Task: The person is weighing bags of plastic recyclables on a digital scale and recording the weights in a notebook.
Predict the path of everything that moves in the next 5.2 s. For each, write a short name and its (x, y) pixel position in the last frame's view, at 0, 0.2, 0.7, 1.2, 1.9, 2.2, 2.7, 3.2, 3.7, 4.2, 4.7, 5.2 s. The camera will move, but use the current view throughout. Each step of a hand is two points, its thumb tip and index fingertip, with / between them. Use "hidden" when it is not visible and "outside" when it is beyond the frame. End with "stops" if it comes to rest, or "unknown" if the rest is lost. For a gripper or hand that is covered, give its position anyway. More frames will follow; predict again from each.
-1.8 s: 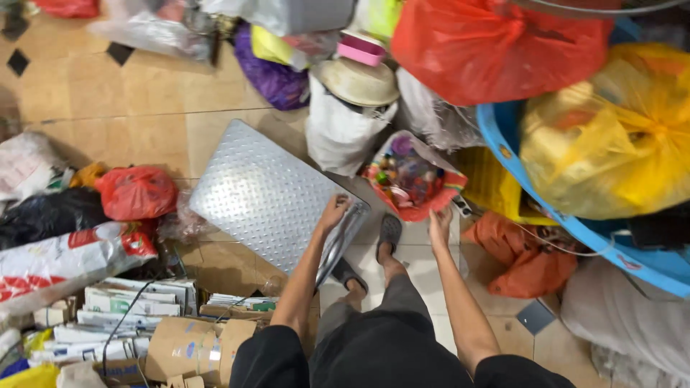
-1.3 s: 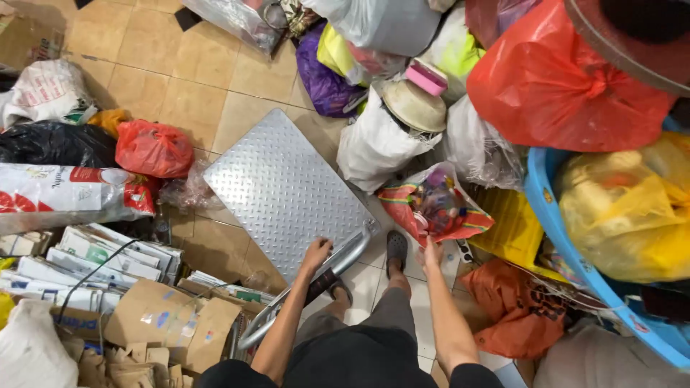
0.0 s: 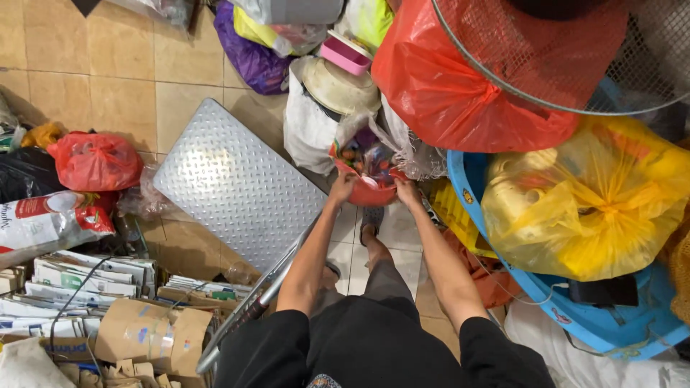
silver metal platform trolley: (243, 194) (243, 194) (243, 194) (128, 328) (118, 283) (105, 256) (90, 271) (102, 311) (132, 329) (193, 352) (239, 383) outside
left hand: (356, 175)/(354, 172) (353, 189)/(348, 181) (264, 268)/(248, 250) (224, 357)/(204, 338) (200, 319)/(191, 315) (185, 304)/(178, 297) (168, 306)/(164, 298) (173, 324)/(168, 318) (191, 346)/(186, 339) (239, 373)/(233, 367) outside outside
right hand: (394, 176)/(396, 183) (372, 190)/(370, 195) (282, 256)/(282, 233) (210, 359)/(190, 333) (218, 300)/(217, 294) (205, 279)/(205, 272) (188, 276)/(186, 271) (190, 298)/(186, 295) (205, 324)/(196, 322) (256, 348)/(247, 349) (303, 367)/(299, 366) outside

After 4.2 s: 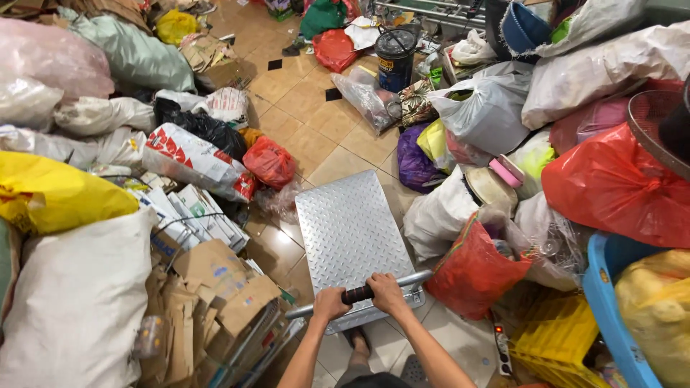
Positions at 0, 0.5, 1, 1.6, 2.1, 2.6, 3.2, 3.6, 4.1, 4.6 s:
silver metal platform trolley: (354, 246) (365, 290) (366, 344) outside outside outside outside outside outside outside
left hand: (348, 304)/(345, 297) (370, 360)/(366, 352) outside outside outside outside outside outside outside outside
right hand: (375, 291)/(369, 286) (399, 340)/(397, 336) outside outside outside outside outside outside outside unknown

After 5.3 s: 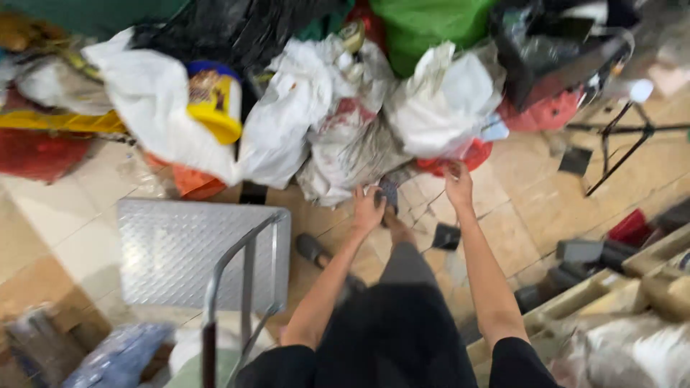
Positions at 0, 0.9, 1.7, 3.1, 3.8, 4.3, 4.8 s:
left hand: (385, 198)/(381, 190) (421, 103)/(423, 87) (427, 103)/(427, 83) outside outside outside outside
right hand: (446, 169)/(452, 160) (489, 115)/(479, 116) (480, 115)/(484, 108) outside outside outside outside

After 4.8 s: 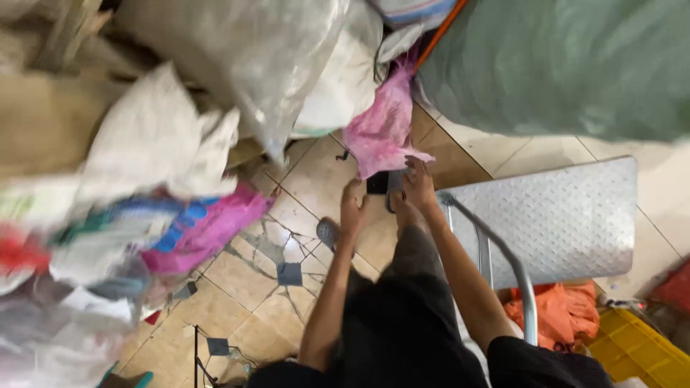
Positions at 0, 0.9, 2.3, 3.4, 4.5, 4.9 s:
small frayed pink woven sack: (385, 129) (387, 127) (386, 162) (403, 172) (688, 297) outside
left hand: (369, 194)/(360, 177) (400, 152)/(392, 140) (366, 203)/(359, 186) (412, 205)/(416, 197) (638, 330)/(671, 329) outside
right hand: (402, 174)/(407, 156) (398, 111)/(396, 105) (393, 150)/(385, 131) (438, 162)/(441, 152) outside outside

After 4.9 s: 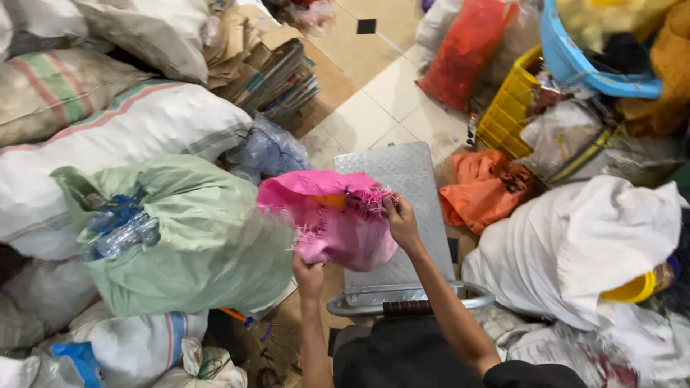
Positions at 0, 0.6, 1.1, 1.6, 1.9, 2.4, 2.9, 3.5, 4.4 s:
silver metal platform trolley: (394, 221) (394, 221) (394, 221) (394, 221) (385, 205) (373, 199) (366, 181) (377, 146) (368, 70)
small frayed pink woven sack: (332, 218) (391, 259) (383, 254) (382, 249) (382, 249) (376, 242) (368, 221) (375, 176) (362, 98)
left hand: (318, 258)/(314, 246) (399, 294)/(398, 282) (375, 284)/(373, 280) (364, 274)/(361, 269) (368, 290)/(364, 292) (358, 271)/(356, 270) (353, 241)/(350, 239) (361, 189)/(356, 189) (346, 102)/(343, 105)
right hand: (386, 201)/(381, 204) (408, 258)/(411, 259) (404, 266)/(408, 268) (410, 272)/(414, 267) (411, 281)/(420, 287) (407, 262)/(414, 263) (400, 234)/(408, 235) (403, 172)/(411, 174) (391, 86)/(396, 89)

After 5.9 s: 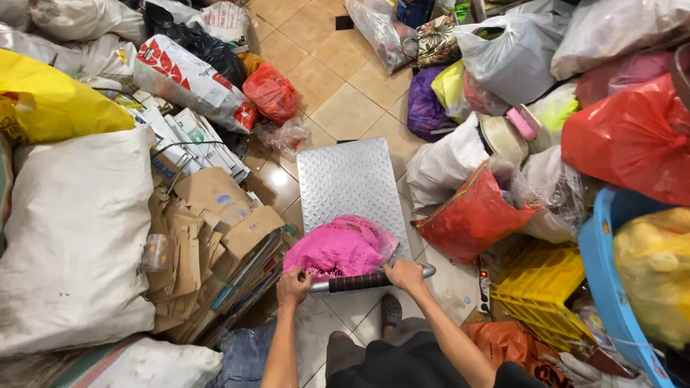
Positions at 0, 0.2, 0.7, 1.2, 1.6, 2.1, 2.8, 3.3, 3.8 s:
silver metal platform trolley: (353, 210) (353, 190) (326, 156) (327, 111) (334, 67) (340, 19) outside outside outside
small frayed pink woven sack: (340, 248) (338, 230) (318, 185) (321, 141) (328, 99) (335, 53) (334, 9) outside outside
left hand: (309, 273)/(304, 275) (305, 250)/(301, 251) (296, 193)/(293, 195) (304, 145)/(301, 148) (314, 100)/(311, 105) (327, 54)/(325, 63) (333, 4)/(331, 15) outside outside
right hand: (384, 265)/(397, 270) (379, 247)/(389, 252) (371, 192)/(377, 194) (375, 137)/(381, 141) (377, 86)/(383, 91) (384, 30)/(388, 34) outside outside outside

